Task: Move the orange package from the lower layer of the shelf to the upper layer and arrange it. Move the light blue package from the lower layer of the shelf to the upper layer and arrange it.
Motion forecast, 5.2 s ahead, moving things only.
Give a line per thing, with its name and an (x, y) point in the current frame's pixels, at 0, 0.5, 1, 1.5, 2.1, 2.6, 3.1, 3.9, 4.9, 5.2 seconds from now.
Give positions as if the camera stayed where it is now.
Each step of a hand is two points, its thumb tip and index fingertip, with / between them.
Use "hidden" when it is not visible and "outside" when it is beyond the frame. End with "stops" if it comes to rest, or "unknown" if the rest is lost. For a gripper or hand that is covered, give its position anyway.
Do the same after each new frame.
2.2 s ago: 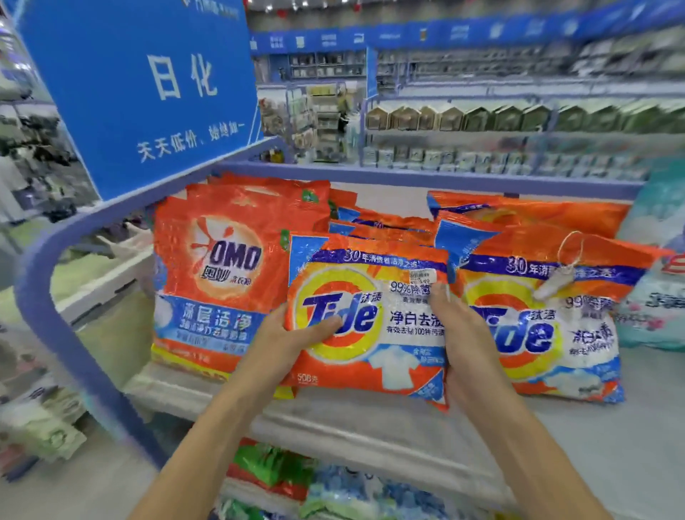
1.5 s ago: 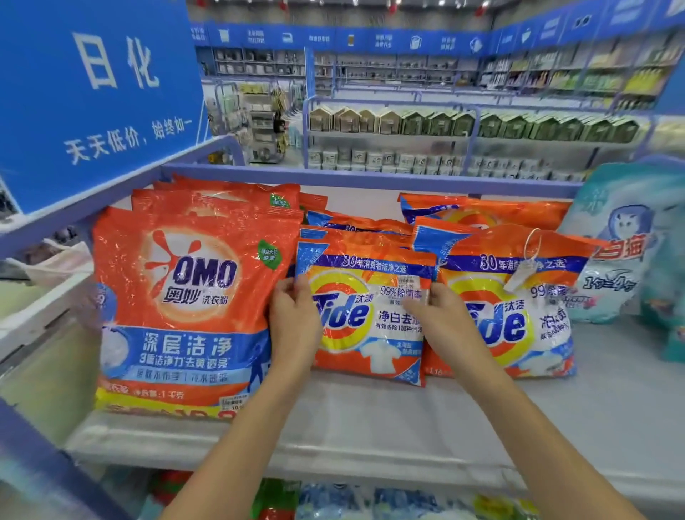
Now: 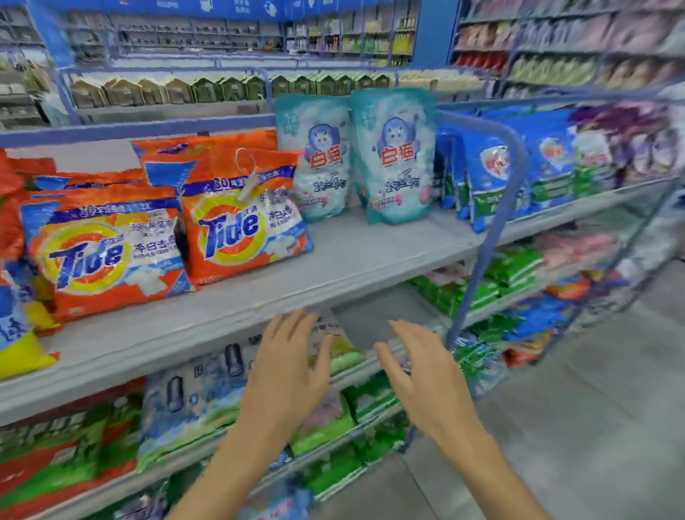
light blue detergent pouch with cat logo: hidden hidden hidden hidden (646, 206) (646, 206) (646, 206) (644, 201) (680, 209) outside
left hand: (329, 339)/(315, 319) (569, 401)/(545, 370) (671, 324)/(652, 309) outside outside outside outside (654, 199)/(645, 203) outside/(681, 210) outside
right hand: (377, 344)/(389, 321) (657, 419)/(652, 394) outside outside outside outside outside (661, 199)/(649, 196) outside outside

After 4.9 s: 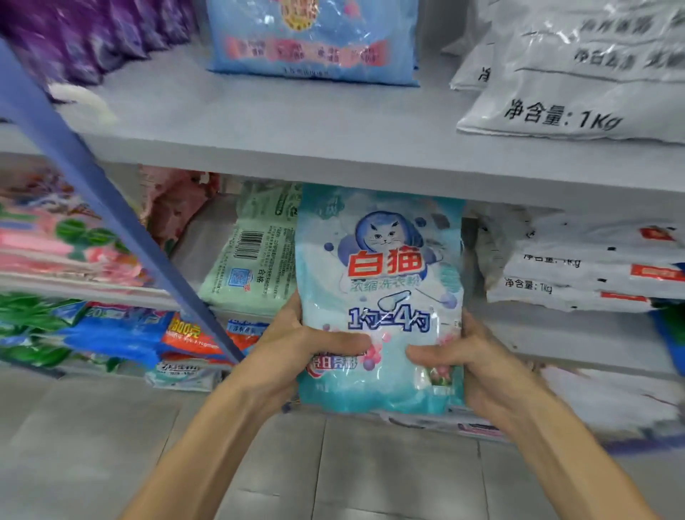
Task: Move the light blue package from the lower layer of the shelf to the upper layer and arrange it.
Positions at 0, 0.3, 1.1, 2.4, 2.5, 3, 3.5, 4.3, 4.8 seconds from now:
light blue detergent pouch with cat logo: (380, 298) (311, 342) outside outside outside outside outside outside outside
left hand: (366, 359)/(355, 302) (282, 468)/(298, 386) outside unknown
right hand: (410, 371)/(394, 308) (362, 475)/(329, 384) outside outside outside outside outside outside outside

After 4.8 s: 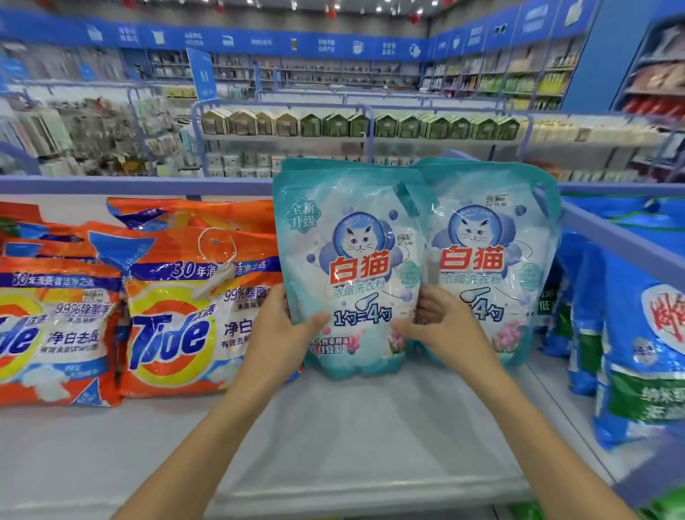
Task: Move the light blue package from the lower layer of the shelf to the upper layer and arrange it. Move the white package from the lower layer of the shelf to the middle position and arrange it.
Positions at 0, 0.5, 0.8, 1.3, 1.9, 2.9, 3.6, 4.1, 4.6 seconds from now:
light blue detergent pouch with cat logo: (353, 273) (364, 268) (372, 270) (370, 280) (370, 280) hidden hidden hidden hidden
left hand: (327, 310)/(310, 285) (340, 324)/(315, 278) (366, 365)/(317, 309) (348, 446)/(317, 390) outside unknown
right hand: (393, 330)/(400, 298) (395, 324)/(410, 288) (397, 347)/(406, 300) (436, 435)/(433, 392) outside unknown

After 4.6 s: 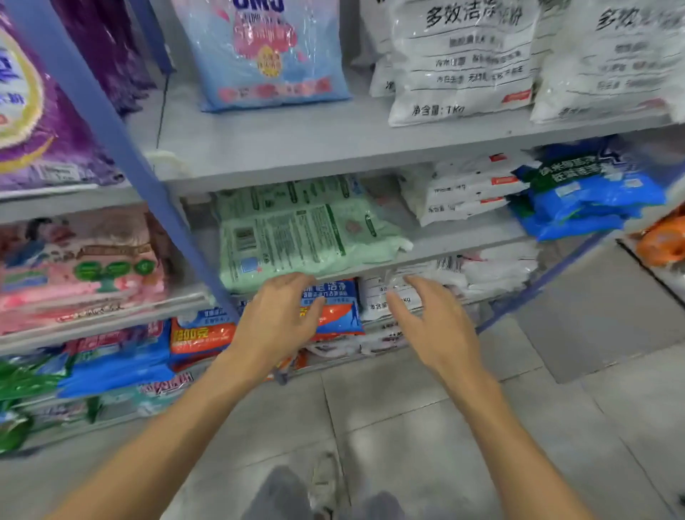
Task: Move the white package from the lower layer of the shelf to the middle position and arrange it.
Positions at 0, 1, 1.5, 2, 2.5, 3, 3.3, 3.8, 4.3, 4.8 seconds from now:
white and green soap powder bag: hidden (297, 178) (278, 162) (300, 209) (307, 246) (320, 272) (256, 273) outside hidden hidden
left hand: (320, 297)/(312, 281) (291, 258)/(276, 246) (291, 235)/(276, 221) (255, 207)/(286, 215) (305, 263)/(299, 248) (296, 272)/(285, 269) (184, 234)/(193, 237) unknown
right hand: (391, 292)/(404, 274) (339, 243)/(341, 223) (303, 170)/(308, 124) (301, 224)/(284, 216) (314, 218)/(317, 221) (331, 274)/(325, 239) (280, 234)/(259, 222) outside unknown

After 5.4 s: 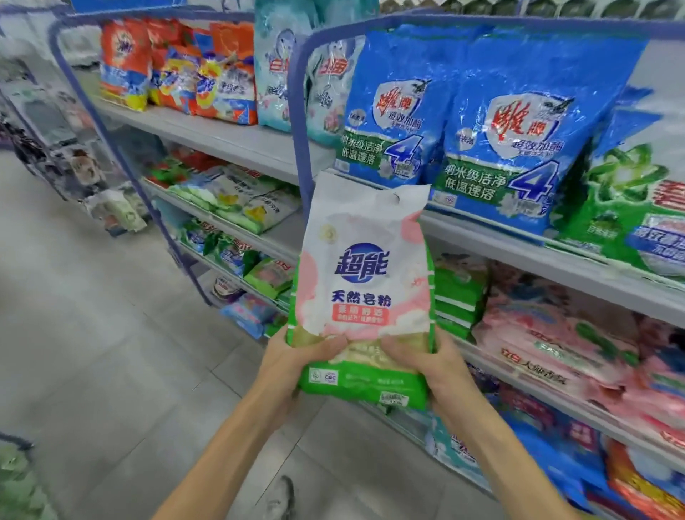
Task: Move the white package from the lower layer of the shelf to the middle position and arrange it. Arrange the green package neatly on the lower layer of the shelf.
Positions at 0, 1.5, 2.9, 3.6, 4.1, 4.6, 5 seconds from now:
white and green soap powder bag: (364, 292) (348, 253) (355, 234) (359, 238) hidden hidden hidden
left hand: (347, 355)/(335, 325) (347, 261)/(342, 238) (345, 264)/(340, 242) (445, 361)/(455, 328) outside outside outside
right hand: (377, 355)/(389, 323) (368, 260)/(387, 261) (375, 280)/(397, 265) (520, 443)/(578, 438) outside unknown

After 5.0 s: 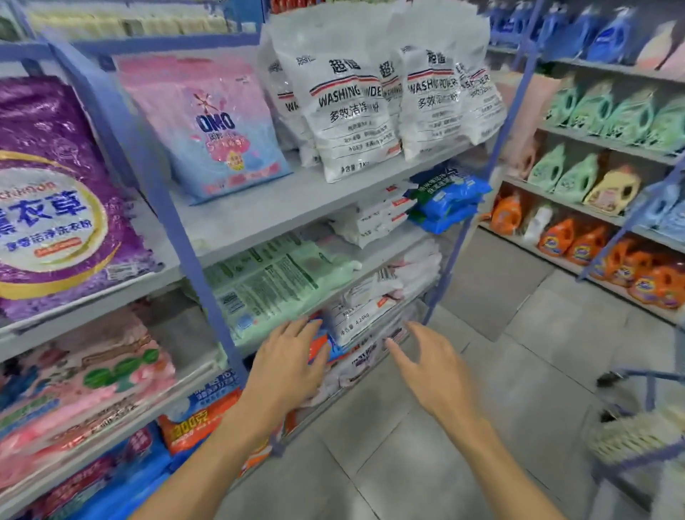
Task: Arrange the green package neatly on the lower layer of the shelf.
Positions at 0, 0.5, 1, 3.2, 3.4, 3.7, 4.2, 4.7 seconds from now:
large pale green panda detergent pouch: (276, 284) (276, 284) (276, 284) (399, 268) (392, 262) (405, 285) (392, 290) (352, 319)
left hand: (327, 342)/(318, 317) (339, 309)/(322, 299) (334, 288)/(313, 280) (392, 237)/(403, 227) (381, 213)/(375, 216) (384, 221)/(361, 257) (402, 308)/(363, 292) (355, 335)/(324, 326)
right hand: (391, 337)/(406, 316) (388, 270)/(389, 261) (369, 262)/(366, 253) (436, 313)/(431, 316) (437, 234)/(414, 256) (434, 227)/(417, 244) (463, 266)/(415, 263) (394, 311)/(379, 293)

